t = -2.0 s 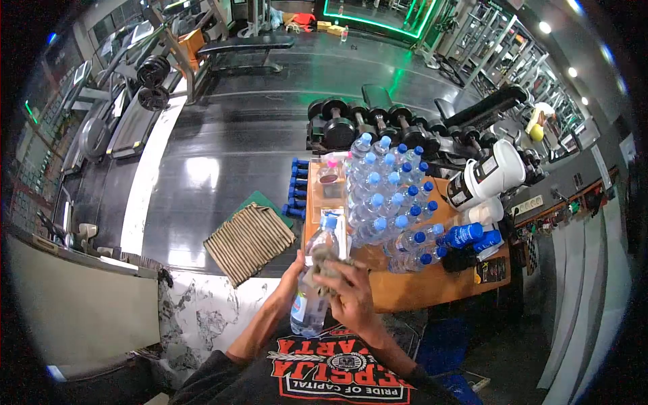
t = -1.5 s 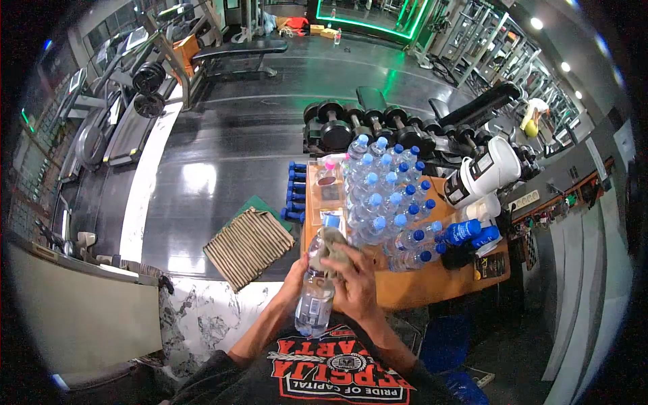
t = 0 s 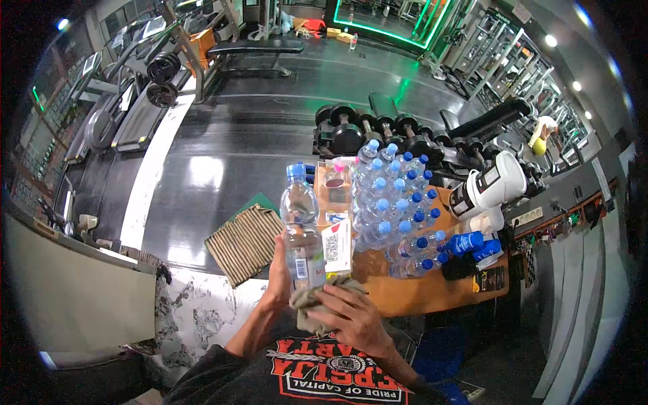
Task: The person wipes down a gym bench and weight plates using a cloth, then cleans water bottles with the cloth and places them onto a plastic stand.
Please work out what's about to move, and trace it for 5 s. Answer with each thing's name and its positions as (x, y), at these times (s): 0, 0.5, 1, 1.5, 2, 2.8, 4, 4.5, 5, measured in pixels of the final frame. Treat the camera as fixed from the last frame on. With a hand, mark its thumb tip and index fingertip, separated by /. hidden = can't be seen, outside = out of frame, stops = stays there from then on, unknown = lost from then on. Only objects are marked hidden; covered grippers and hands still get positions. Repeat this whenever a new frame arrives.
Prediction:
clear water bottle with light blue cap: (303, 243) (311, 239) (325, 259) (314, 256) (301, 253) (302, 254) (294, 252) (285, 243) (287, 245)
olive green cloth: (319, 303) (315, 276) (342, 265) (349, 295) (333, 324) (348, 283) (330, 289) (315, 289) (325, 304)
left hand: (274, 237)/(306, 235) (286, 243)/(318, 244) (303, 248)/(328, 252) (293, 249)/(326, 256) (281, 247)/(316, 252) (276, 249)/(317, 249) (276, 245)/(299, 245) (267, 238)/(295, 237) (283, 256)/(283, 233)
right hand: (332, 320)/(315, 311) (333, 291)/(328, 267) (351, 287)/(346, 262) (358, 312)/(347, 289) (351, 333)/(332, 316) (346, 300)/(342, 278) (341, 301)/(330, 284) (319, 304)/(311, 291) (330, 294)/(321, 277)

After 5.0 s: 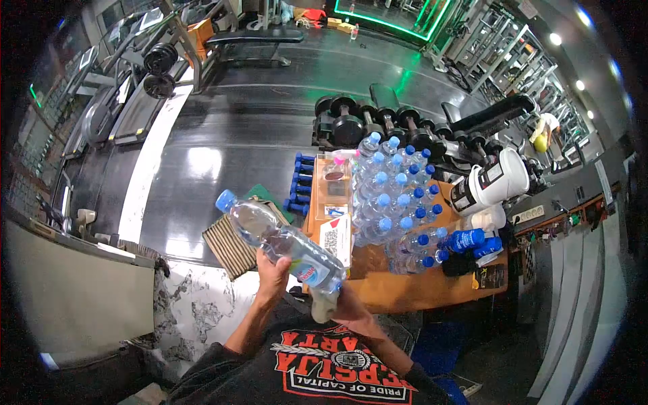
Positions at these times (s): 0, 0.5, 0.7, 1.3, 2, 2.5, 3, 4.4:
clear water bottle with light blue cap: (285, 244) (267, 250) (275, 240) (280, 244) (283, 241) (287, 239) (286, 245) (291, 250)
olive green cloth: (324, 304) (347, 285) (319, 284) (328, 272) (324, 279) (318, 275) (336, 273) (343, 266)
left hand: (281, 257)/(281, 231) (302, 265)/(281, 237) (291, 250)/(278, 233) (257, 231)/(293, 232) (253, 219)/(286, 220) (259, 220)/(294, 223) (259, 229)/(289, 229) (267, 231)/(294, 231)
right hand: (329, 293)/(320, 276) (354, 287)/(345, 276) (329, 295)/(323, 286) (330, 285)/(330, 269) (326, 292)/(318, 285) (310, 299)/(305, 292) (329, 293)/(336, 278) (327, 283)/(330, 279)

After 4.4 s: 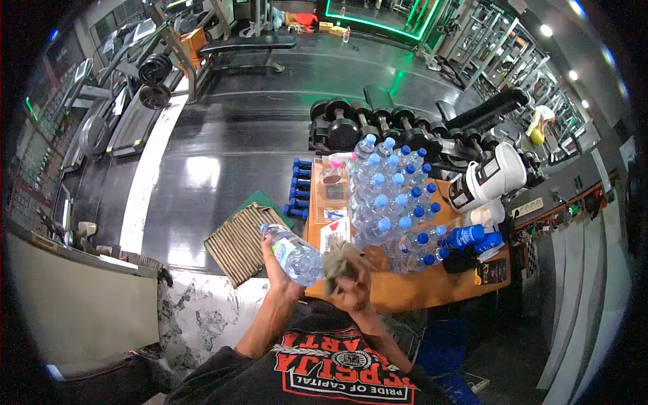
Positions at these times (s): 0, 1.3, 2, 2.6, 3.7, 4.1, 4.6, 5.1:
clear water bottle with light blue cap: (292, 254) (321, 293) (316, 297) (285, 284) (309, 267) (312, 270) (319, 284) (340, 345)
olive green cloth: (343, 267) (343, 272) (358, 273) (342, 272) (351, 275) (350, 286) (356, 305) (376, 373)
left hand: (267, 236)/(294, 235) (321, 311)/(319, 283) (312, 314)/(310, 285) (294, 293)/(292, 276) (284, 242)/(321, 251) (288, 244)/(325, 256) (299, 258)/(333, 268) (338, 318)/(358, 336)
right hand: (328, 285)/(331, 280) (360, 278)/(356, 265) (371, 272)/(368, 255) (354, 269)/(350, 256) (364, 273)/(361, 262) (359, 286)/(359, 276) (367, 307)/(369, 296) (384, 383)/(389, 374)

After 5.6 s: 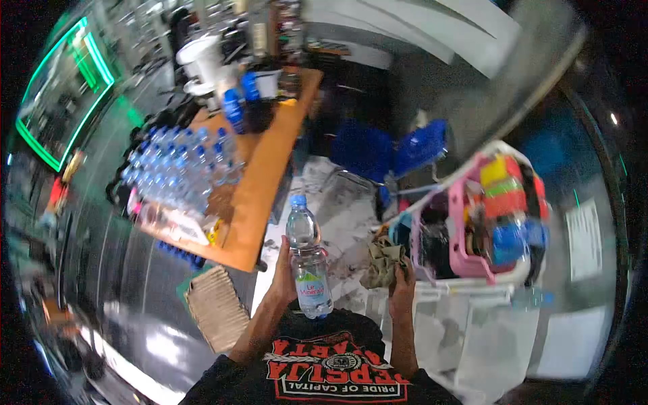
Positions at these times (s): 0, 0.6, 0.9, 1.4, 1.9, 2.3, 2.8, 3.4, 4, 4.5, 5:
clear water bottle with light blue cap: (307, 259) (353, 274) (401, 295) (507, 335) (511, 346) (509, 341) (524, 323) (525, 320) stops
olive green cloth: (383, 262) (394, 321) (401, 356) (468, 363) (484, 352) (492, 349) (501, 343) (501, 341) (500, 338) (495, 339) (460, 327)
left hand: (280, 236)/(317, 242) (350, 240)/(375, 266) (419, 295)/(421, 297) (499, 365)/(524, 328) (507, 358)/(528, 341) (505, 352)/(526, 334) (514, 339)/(537, 326) (515, 337)/(537, 323) (516, 333)/(535, 319) (504, 333)/(514, 324) (425, 259)/(429, 255)
right hand: (398, 269)/(402, 257) (403, 332)/(411, 324) (405, 365)/(412, 360) (464, 380)/(472, 376) (494, 355)/(500, 347) (500, 350)/(505, 343) (507, 340)/(511, 332) (508, 338)/(510, 327) (507, 334)/(510, 324) (498, 349)/(500, 339) (475, 339)/(475, 322)

